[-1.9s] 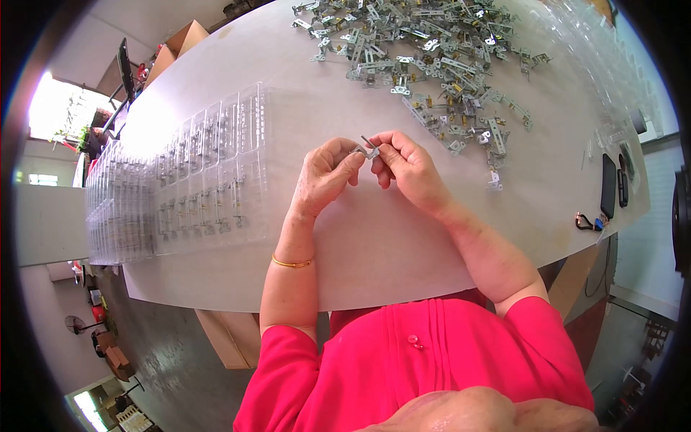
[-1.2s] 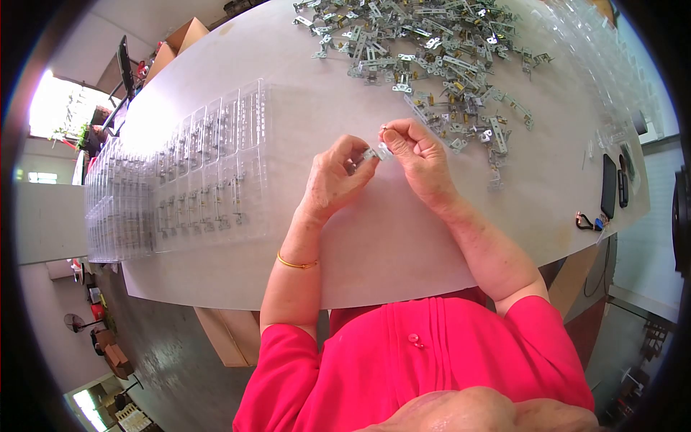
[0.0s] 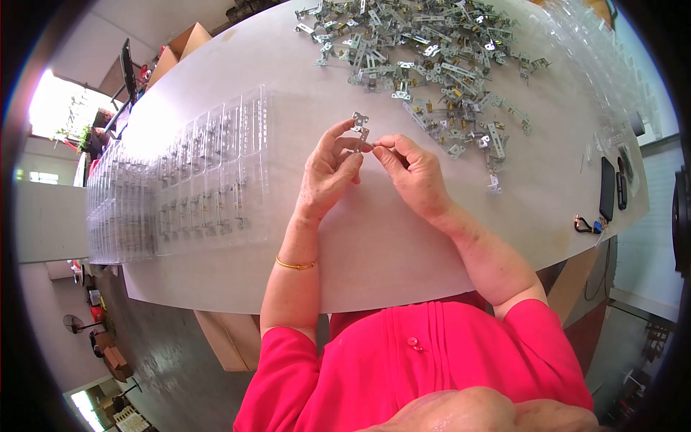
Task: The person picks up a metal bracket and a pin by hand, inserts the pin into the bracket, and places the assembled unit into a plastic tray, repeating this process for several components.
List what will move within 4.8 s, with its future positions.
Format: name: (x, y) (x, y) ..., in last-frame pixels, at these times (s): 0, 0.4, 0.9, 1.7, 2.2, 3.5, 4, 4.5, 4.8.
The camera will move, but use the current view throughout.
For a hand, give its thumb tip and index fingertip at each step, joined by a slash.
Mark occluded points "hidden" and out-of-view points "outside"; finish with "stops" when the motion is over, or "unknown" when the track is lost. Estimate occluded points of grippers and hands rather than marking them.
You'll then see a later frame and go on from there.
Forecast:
metal bracket: (360, 132) (365, 138) (350, 133) (342, 149) (335, 143) (204, 140) (229, 133) (241, 127) (241, 127)
left hand: (359, 157)/(352, 123) (365, 162)/(360, 125) (351, 154)/(343, 125) (341, 158)/(342, 139) (331, 151)/(326, 136) (203, 132)/(200, 134) (231, 127)/(227, 126) (233, 125)/(229, 124) (312, 88)/(309, 80)

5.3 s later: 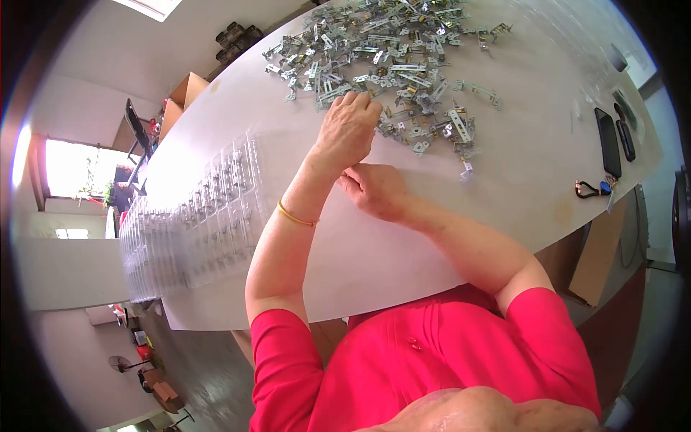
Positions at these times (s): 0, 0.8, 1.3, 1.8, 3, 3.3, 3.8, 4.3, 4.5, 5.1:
thin metal pin: (331, 171) (331, 171) (341, 150) (340, 156) (340, 156) (339, 158) (339, 160) (343, 163) (350, 144) (342, 149)
metal bracket: (377, 117) (327, 92) (327, 148) (331, 159) (327, 159) (329, 161) (336, 166) (351, 180) (352, 179) (329, 172)
left hand: (369, 127)/(374, 116) (337, 93)/(331, 88) (315, 155)/(323, 160) (317, 164)/(323, 169) (308, 162)/(318, 169) (310, 164)/(319, 170) (320, 170)/(324, 175) (328, 180)/(330, 187) (334, 182)/(337, 190) (300, 164)/(332, 173)
right hand: (343, 177)/(345, 177) (341, 175)/(345, 174) (348, 155)/(351, 160) (346, 161)/(350, 164) (345, 162)/(348, 164) (345, 164)/(347, 165) (348, 163)/(347, 166) (346, 165)/(344, 171) (350, 154)/(348, 159) (344, 161)/(341, 161)

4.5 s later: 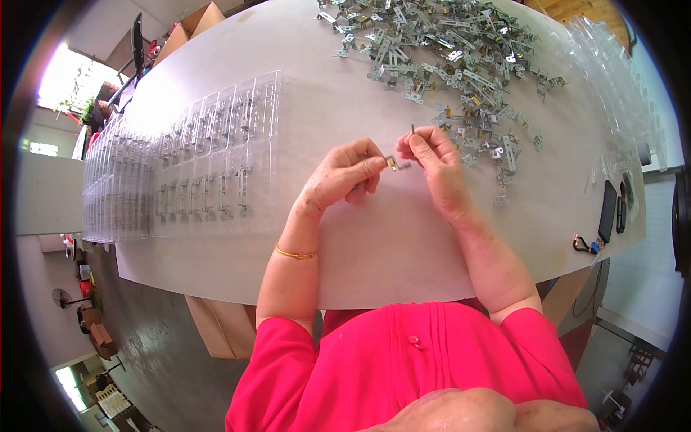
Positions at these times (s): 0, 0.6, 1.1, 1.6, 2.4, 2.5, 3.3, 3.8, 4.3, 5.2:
thin metal pin: (412, 130) (408, 132) (404, 134) (389, 143) (391, 143) (403, 135) (389, 143) (387, 142) (391, 140) (387, 145)
metal bracket: (393, 164) (372, 149) (361, 135) (377, 143) (385, 155) (395, 163) (378, 146) (394, 162) (387, 152) (383, 127)
left hand: (386, 163)/(382, 172) (352, 129)/(382, 152) (347, 126)/(366, 124) (368, 136)/(376, 153) (386, 154)/(384, 161) (390, 158)/(387, 166) (367, 139)/(372, 157) (388, 160)/(383, 168) (387, 157)/(379, 160) (382, 155)/(380, 121)
right hand: (410, 140)/(403, 144) (406, 145)/(402, 144) (407, 140)/(401, 143) (395, 151)/(393, 154) (397, 153)/(398, 152) (402, 148)/(403, 147) (397, 151)/(397, 154) (400, 147)/(391, 150) (400, 145)/(396, 148) (397, 154)/(398, 152)

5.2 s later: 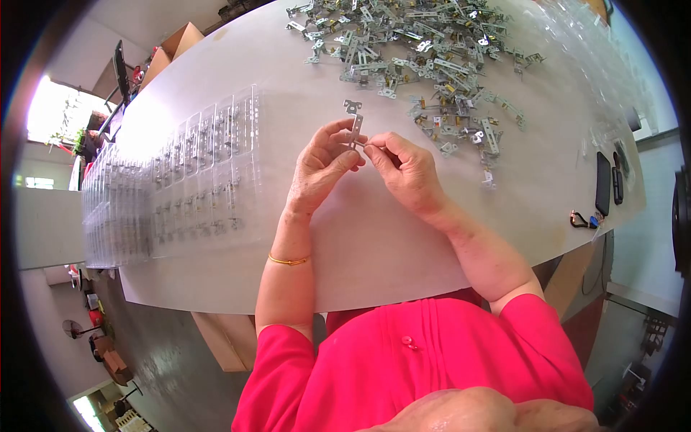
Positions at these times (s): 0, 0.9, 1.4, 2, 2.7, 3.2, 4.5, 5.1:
thin metal pin: (361, 144) (370, 134) (381, 120) (382, 121) (367, 136) (364, 140) (340, 182) (345, 183)
metal bracket: (355, 126) (356, 130) (372, 146) (369, 140) (239, 201) (246, 192) (252, 193) (252, 193)
left hand: (357, 153)/(352, 121) (354, 158)/(354, 129) (366, 163)/(369, 143) (362, 156)/(356, 146) (235, 184)/(234, 186) (244, 191)/(241, 196) (444, 139)/(440, 132) (485, 163)/(471, 156)
right hand: (372, 151)/(373, 149) (381, 140)/(383, 137) (386, 130)/(379, 129) (387, 130)/(382, 127) (373, 143)/(371, 145) (371, 147)/(370, 147) (355, 183)/(350, 173) (361, 190)/(366, 187)

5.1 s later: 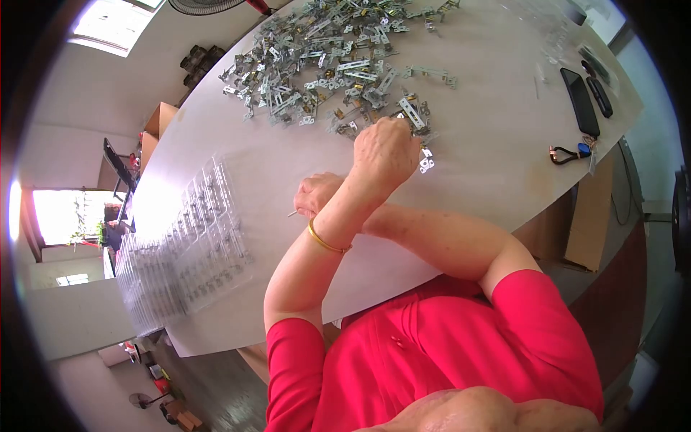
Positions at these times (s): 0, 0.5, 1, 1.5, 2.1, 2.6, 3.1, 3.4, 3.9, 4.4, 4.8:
thin metal pin: (293, 214) (293, 222) (293, 229) (294, 230) (294, 230) (292, 217) (296, 199) (280, 182) (288, 165) (286, 171) (286, 176)
metal bracket: (423, 154) (423, 154) (423, 154) (423, 154) (435, 156) (275, 161) (278, 173) (280, 169) (286, 165) (284, 170) (284, 177)
metal bracket: (411, 113) (378, 113) (329, 135) (336, 138) stops
left hand: (412, 143)/(399, 142) (367, 118)/(362, 124) (308, 134)/(298, 134) (390, 152)/(405, 136) (427, 152)/(432, 151) (265, 141)/(269, 140) (266, 163)/(272, 159) (269, 165)/(275, 162) (278, 168)/(281, 163) (275, 177)/(280, 173) (274, 181)/(278, 177)
right hand: (309, 214)/(312, 211) (306, 212)/(308, 212) (306, 225)/(303, 223) (301, 231)/(296, 227) (307, 238)/(304, 226) (305, 213)/(303, 212) (303, 200)/(308, 198) (288, 184)/(287, 184) (294, 170)/(295, 172) (294, 176)/(294, 176) (294, 180)/(297, 181)

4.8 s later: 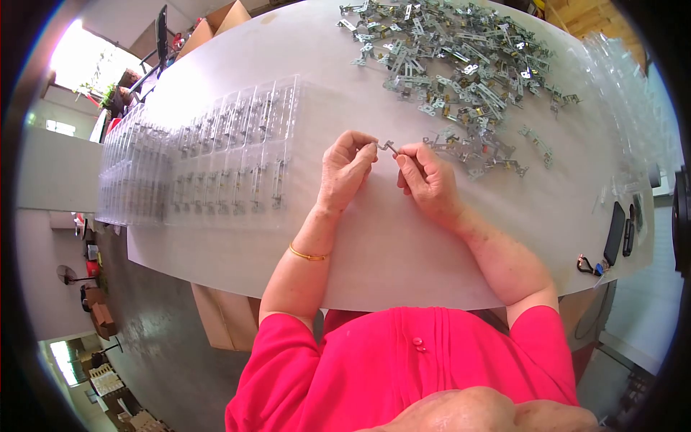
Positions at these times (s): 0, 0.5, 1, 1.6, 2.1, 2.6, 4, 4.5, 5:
thin metal pin: (393, 150) (390, 151) (410, 145) (395, 153) (391, 150) (395, 159) (405, 149) (396, 159) (389, 155)
metal bracket: (383, 147) (388, 157) (393, 163) (382, 150) (384, 155) (389, 166) (377, 153) (363, 154) (378, 148)
left hand: (372, 146)/(375, 142) (385, 160)/(384, 156) (388, 163)/(389, 160) (371, 147)/(374, 145) (376, 156)/(377, 150) (379, 162)/(374, 160) (371, 150)/(384, 134) (368, 143)/(377, 156) (373, 151)/(375, 158)
right hand: (401, 160)/(399, 161) (397, 164)/(397, 158) (411, 155)/(411, 157) (398, 162)/(402, 168) (400, 159)/(396, 158) (403, 160)/(392, 161) (416, 150)/(410, 149) (400, 164)/(397, 163) (397, 166)/(395, 164)

